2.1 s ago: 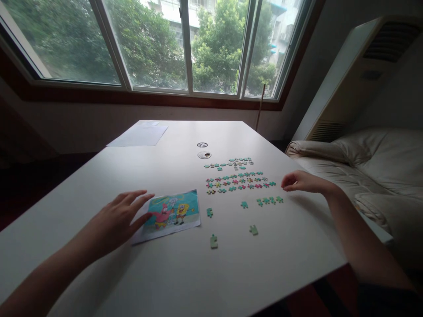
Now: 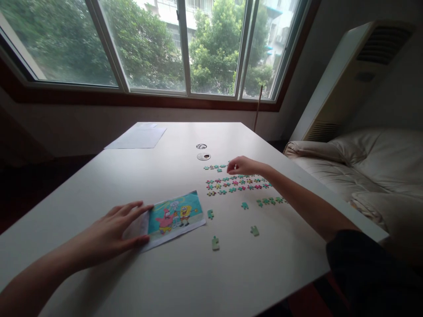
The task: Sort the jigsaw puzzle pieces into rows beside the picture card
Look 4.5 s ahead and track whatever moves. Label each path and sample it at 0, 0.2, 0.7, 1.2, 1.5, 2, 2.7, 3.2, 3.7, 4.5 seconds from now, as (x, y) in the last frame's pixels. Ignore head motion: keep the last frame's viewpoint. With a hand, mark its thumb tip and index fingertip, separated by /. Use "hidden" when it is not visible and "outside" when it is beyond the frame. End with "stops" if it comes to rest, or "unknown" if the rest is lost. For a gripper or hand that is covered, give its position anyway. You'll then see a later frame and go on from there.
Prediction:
teal jigsaw piece: (206, 167) (206, 167) (205, 168) (217, 173) (264, 185) (287, 191) (291, 196) stops
right hand: (230, 174)/(228, 174) (215, 168)/(211, 166) (207, 174)/(203, 169) (218, 176)/(219, 174) (266, 186)/(265, 186) (289, 192)/(289, 192) (291, 198)/(291, 197) (291, 193)/(293, 195) (284, 186)/(284, 187) (242, 162)/(242, 158)

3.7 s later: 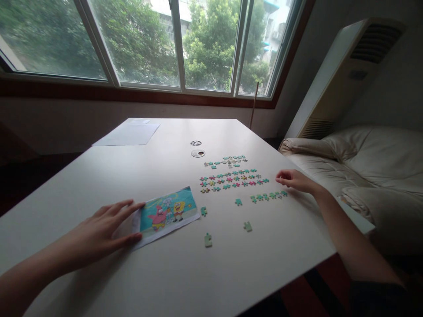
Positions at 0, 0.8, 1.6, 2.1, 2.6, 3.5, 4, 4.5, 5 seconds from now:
teal jigsaw piece: (232, 158) (232, 158) (233, 152) (266, 169) (292, 188) (293, 192) stops
right hand: (277, 182)/(277, 183) (236, 158)/(237, 155) (232, 156)/(232, 152) (266, 172)/(265, 171) (292, 189)/(293, 188) (293, 193)/(291, 191) (292, 204)/(282, 195) (291, 212)/(283, 202) (294, 215)/(284, 202)

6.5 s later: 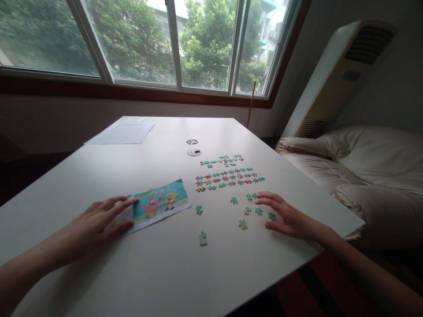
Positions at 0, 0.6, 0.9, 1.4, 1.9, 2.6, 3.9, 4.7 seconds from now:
cartoon picture card: (157, 204) (159, 191) stops
green jigsaw piece: (254, 195) (254, 195) (254, 195) (254, 195) (254, 195) (255, 194) (235, 191) (205, 206)
left hand: (128, 216)/(134, 200) (134, 201)/(138, 188) (175, 218)/(182, 207) (186, 219)/(196, 207) (188, 223)/(198, 211) (187, 227)/(199, 211) stops
right hand: (268, 227)/(257, 206) (273, 212)/(267, 207) (272, 185)/(267, 183) (266, 184)/(265, 184) (262, 186)/(262, 187) (260, 197)/(256, 192) (238, 191)/(237, 188) (208, 206)/(205, 206)

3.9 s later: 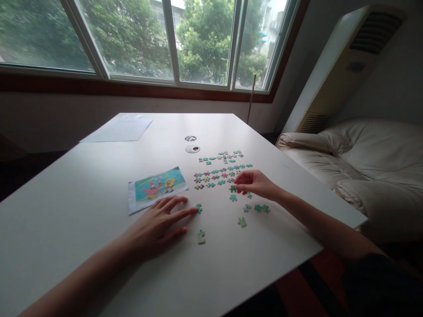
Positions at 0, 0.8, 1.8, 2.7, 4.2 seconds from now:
green jigsaw piece: (233, 188) (202, 205) stops
left hand: (183, 227)/(197, 210) (181, 227)/(196, 211) (185, 226)/(196, 210) (186, 236)/(199, 217) (155, 202)/(151, 189)
right hand: (236, 189)/(235, 186) (205, 205)/(202, 205) (265, 178)/(266, 180) (267, 176)/(264, 175) (266, 176)/(264, 175)

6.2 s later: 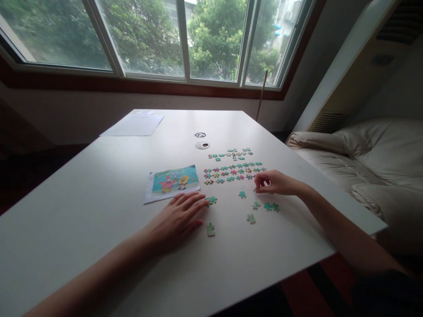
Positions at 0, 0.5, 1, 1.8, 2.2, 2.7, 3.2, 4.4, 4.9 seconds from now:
green jigsaw piece: (256, 191) (225, 198) (217, 200) stops
green jigsaw piece: (278, 189) (278, 189) (278, 189) (278, 189) (278, 189) (278, 189) (277, 189) (222, 197) (222, 198)
right hand: (257, 193)/(259, 189) (227, 199)/(226, 195) (220, 201)/(218, 199) (260, 181)/(256, 181) (282, 188)/(278, 183) (281, 194)/(276, 188) (280, 193)/(281, 189) (225, 196)/(223, 197) (225, 197)/(223, 198)

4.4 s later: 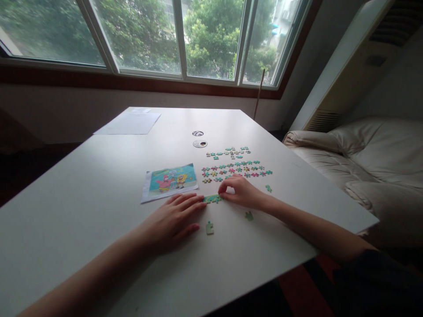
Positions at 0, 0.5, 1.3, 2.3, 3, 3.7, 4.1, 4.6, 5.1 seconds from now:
light green jigsaw piece: (254, 204) (254, 204) (254, 204) (254, 204) (253, 201) (220, 193) stops
right hand: (222, 195)/(221, 196) (222, 195)/(221, 196) (245, 181)/(244, 183) (258, 207)/(257, 202) (258, 205)/(256, 199) (223, 193)/(221, 191) (223, 192)/(220, 191) (226, 189)/(224, 190) (277, 209)/(272, 199)

